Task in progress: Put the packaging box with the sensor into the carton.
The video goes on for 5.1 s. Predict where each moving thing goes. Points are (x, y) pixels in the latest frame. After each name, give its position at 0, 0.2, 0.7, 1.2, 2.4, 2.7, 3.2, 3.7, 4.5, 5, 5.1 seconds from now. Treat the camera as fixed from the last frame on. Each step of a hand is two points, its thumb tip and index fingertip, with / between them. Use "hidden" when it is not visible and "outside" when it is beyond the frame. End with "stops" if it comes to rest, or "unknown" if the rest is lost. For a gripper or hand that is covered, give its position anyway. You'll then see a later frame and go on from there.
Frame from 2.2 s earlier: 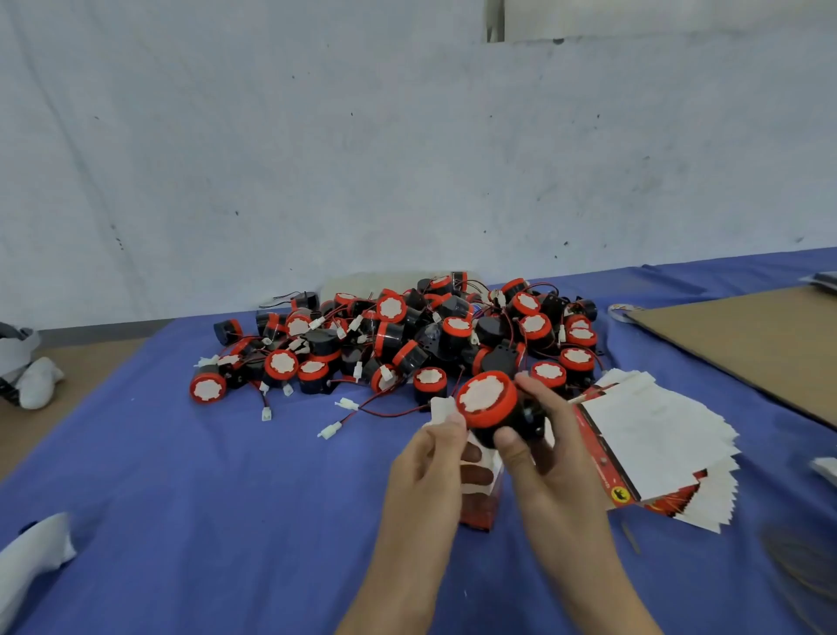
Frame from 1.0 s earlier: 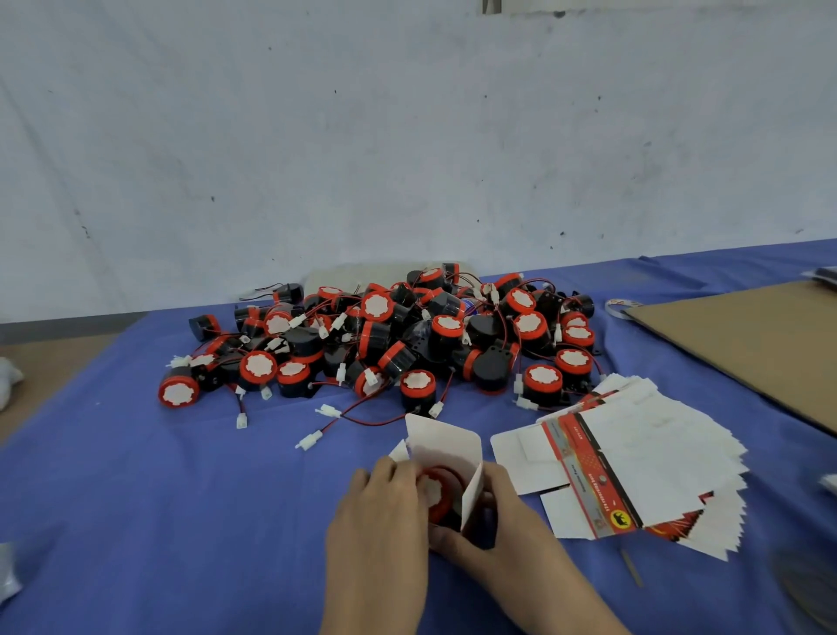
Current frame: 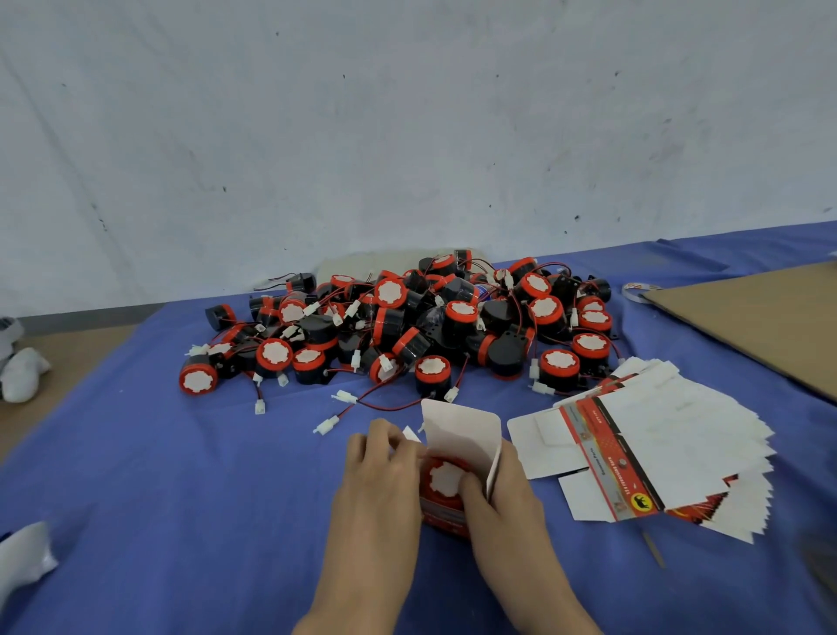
red and black round sensor: (447, 482) (451, 484) (457, 485) (458, 491) (452, 492) (452, 492) (456, 493) (456, 500) (458, 518) (446, 516) (439, 517)
red and white packaging box: (455, 484) (456, 488) (459, 492) (459, 498) (448, 503) (452, 502) (455, 505) (452, 512) (449, 521) (444, 522) (437, 523)
left hand: (406, 469)/(431, 438) (421, 508)/(441, 471) (425, 450)/(450, 434) (440, 504)/(434, 496) (382, 449)/(405, 424) (378, 437)/(390, 426) (441, 469)/(436, 446) (438, 475)/(440, 453) (450, 483)/(454, 451) (417, 477)/(442, 466) (419, 477)/(438, 467)
right hand: (468, 477)/(466, 429) (470, 482)/(464, 444) (481, 467)/(465, 452) (494, 472)/(477, 459) (470, 448)/(465, 446) (543, 418)/(531, 396) (491, 449)/(472, 433) (473, 471)/(453, 458) (479, 492)/(447, 467) (470, 498)/(439, 463) (463, 498)/(434, 468)

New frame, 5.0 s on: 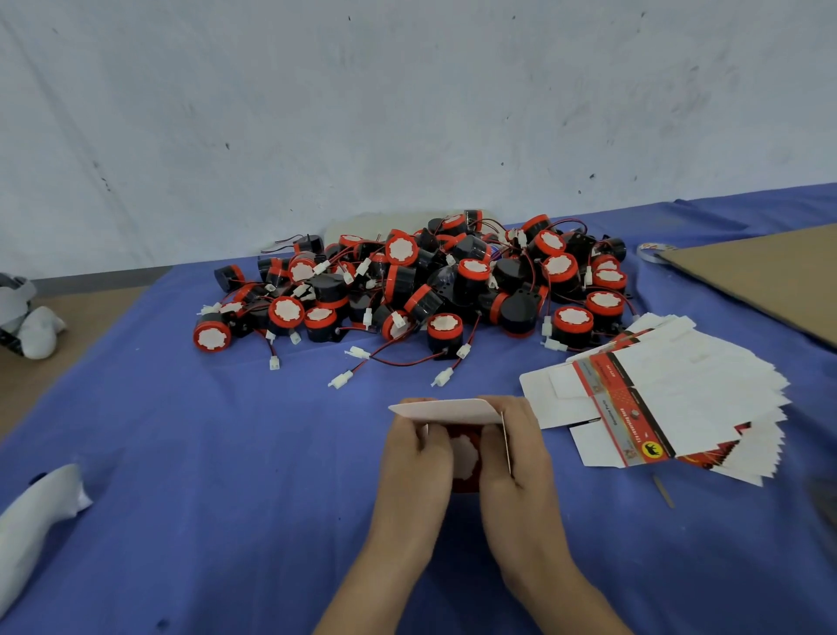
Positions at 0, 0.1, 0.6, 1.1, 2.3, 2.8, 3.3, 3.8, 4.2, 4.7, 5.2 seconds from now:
red and black round sensor: (464, 457) (458, 458) (480, 463) (474, 459) hidden hidden hidden hidden hidden hidden hidden
red and white packaging box: (463, 461) (457, 462) (481, 467) (470, 469) (471, 480) (467, 481) (463, 482) (464, 485) (463, 486) (462, 488) (464, 496)
left hand: (433, 424)/(458, 413) (435, 423)/(455, 414) (483, 424)/(488, 403) (451, 445)/(466, 406) (420, 456)/(474, 438) (464, 506)/(472, 448) (450, 472)/(453, 452) (442, 481)/(447, 476) (434, 478)/(450, 460) (429, 474)/(431, 484) (429, 483)/(435, 473)
right hand: (488, 439)/(457, 408) (482, 439)/(453, 411) (510, 440)/(481, 415) (490, 427)/(464, 402) (491, 499)/(469, 427) (490, 503)/(463, 445) (492, 481)/(464, 445) (494, 492)/(471, 467) (507, 488)/(469, 460) (499, 490)/(466, 465) (489, 491)/(468, 491)

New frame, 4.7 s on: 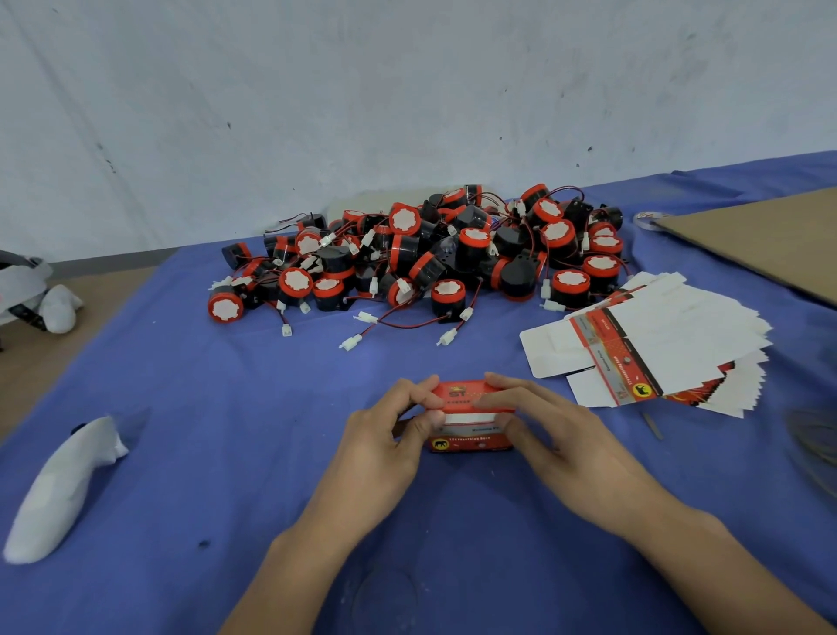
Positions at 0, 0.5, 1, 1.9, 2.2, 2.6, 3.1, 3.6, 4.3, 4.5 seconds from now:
red and white packaging box: (468, 416) (470, 421) (479, 420) (480, 423) (483, 422) (483, 422) (484, 422) (479, 403) (516, 354) (594, 367)
left hand: (437, 412)/(440, 417) (438, 418)/(443, 409) (452, 427)/(450, 414) (461, 440)/(470, 411) (466, 436)/(469, 408) (465, 434)/(469, 419) (473, 435)/(483, 424) (453, 376)/(465, 366) (469, 310)/(507, 320) (561, 319)/(595, 333)
right hand: (502, 421)/(471, 401) (493, 423)/(474, 419) (482, 421)/(476, 398) (498, 430)/(473, 406) (508, 410)/(486, 383) (502, 416)/(487, 404) (501, 434)/(486, 419) (509, 379)/(492, 376) (562, 317)/(525, 328) (644, 331)/(603, 335)

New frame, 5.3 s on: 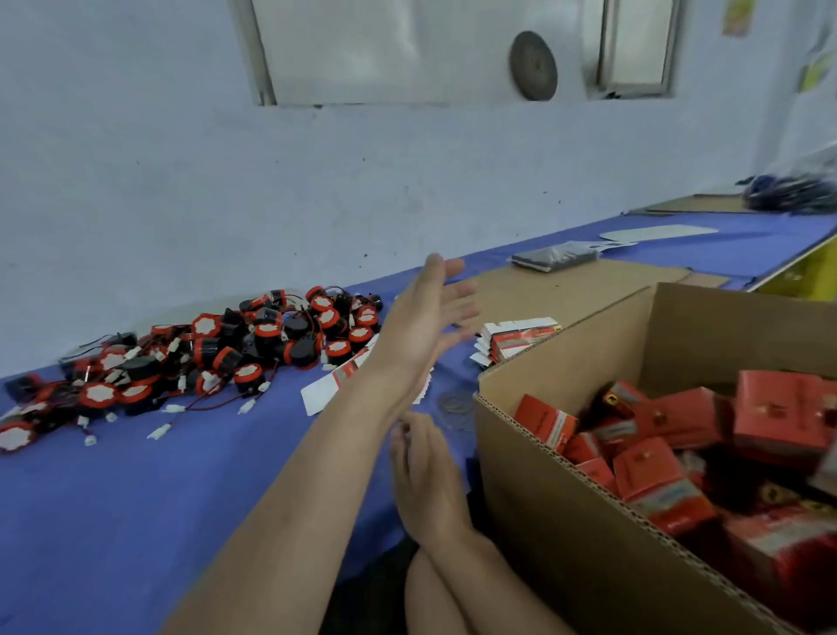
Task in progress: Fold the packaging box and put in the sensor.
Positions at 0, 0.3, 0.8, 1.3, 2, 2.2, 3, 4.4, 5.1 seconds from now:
red and white packaging box: (343, 380) (343, 380) (315, 363) (319, 364) (193, 375) (194, 372) (197, 379) (211, 371) (198, 361)
left hand: (435, 251)/(470, 263) (309, 382)/(309, 374) (269, 444)/(271, 434) (266, 444)/(269, 432) (274, 427)/(261, 399) (263, 427)/(259, 386) (276, 406)/(230, 374) (275, 414)/(227, 370) (283, 418)/(238, 370)
right hand: (398, 432)/(394, 420) (360, 440)/(357, 416) (338, 405)/(348, 370) (340, 401)/(362, 363) (244, 416)/(268, 372) (244, 420)/(278, 359) (276, 399)/(255, 386) (315, 369)/(292, 381) (280, 366)/(302, 358)

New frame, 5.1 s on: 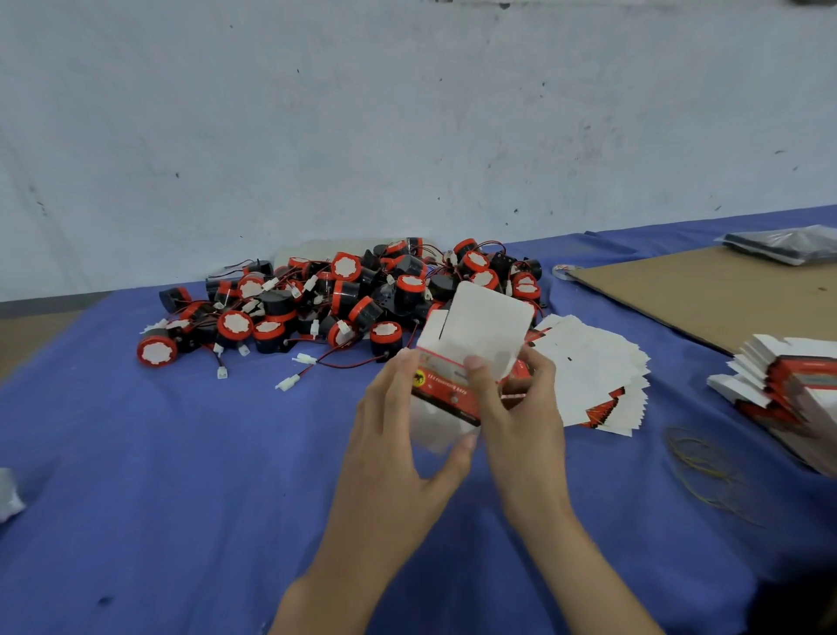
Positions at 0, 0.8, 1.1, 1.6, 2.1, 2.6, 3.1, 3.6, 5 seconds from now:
red and white packaging box: (464, 371) (387, 392) (378, 414) (411, 337) (391, 357) (399, 367) (401, 366) (413, 371) (418, 360)
left hand: (473, 436)/(419, 347) (366, 365)/(388, 366) (375, 377)/(419, 396) (407, 315)/(400, 275) (379, 327)/(393, 291) (378, 335)/(395, 300) (395, 325)/(408, 307) (392, 307)/(422, 306) (395, 332)/(418, 320)
right hand: (480, 354)/(503, 343) (467, 368)/(476, 304) (375, 490)/(364, 313) (426, 318)/(424, 263) (411, 322)/(389, 308) (417, 321)/(389, 322) (419, 329)/(399, 308) (421, 356)/(408, 325) (408, 377)/(414, 296)

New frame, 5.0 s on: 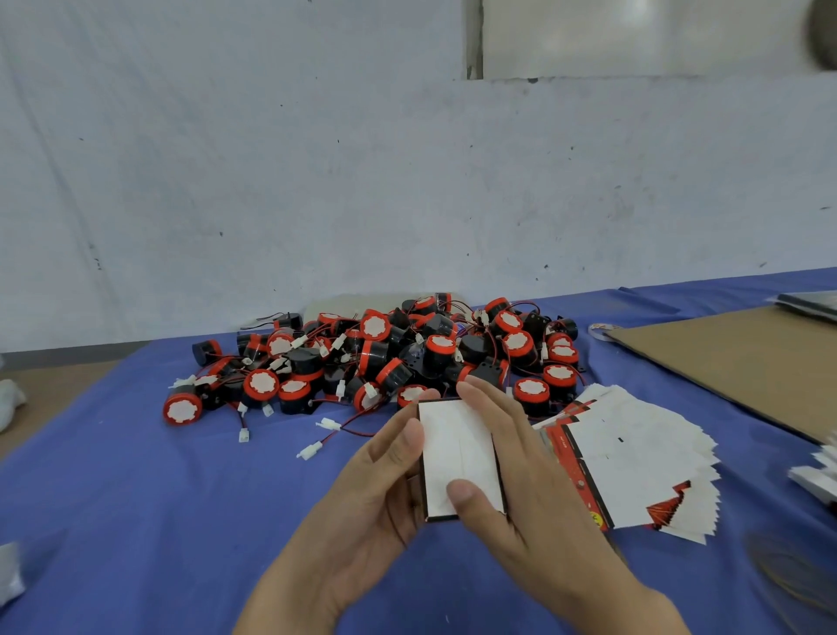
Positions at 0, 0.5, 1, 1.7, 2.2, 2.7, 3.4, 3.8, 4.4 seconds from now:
red and white packaging box: (459, 460) (419, 470) (413, 471) (414, 491) stops
red and black round sensor: (394, 374) (394, 374) (394, 374) (394, 374) (394, 376) (462, 309) (479, 420) (459, 450) (506, 387)
left hand: (433, 426)/(455, 402) (424, 441)/(429, 397) (454, 507)/(484, 485) (359, 405)/(363, 411) (369, 369)/(368, 377) (397, 289)/(419, 298) (438, 377)/(447, 377) (416, 373)/(427, 368) (465, 405)/(498, 433)
right hand: (448, 482)/(453, 380) (425, 507)/(435, 403) (499, 473)/(489, 432) (514, 435)/(516, 383) (531, 424)/(532, 379) (549, 365)/(528, 341) (471, 420)/(479, 369) (479, 406)/(420, 393) (502, 388)/(507, 375)

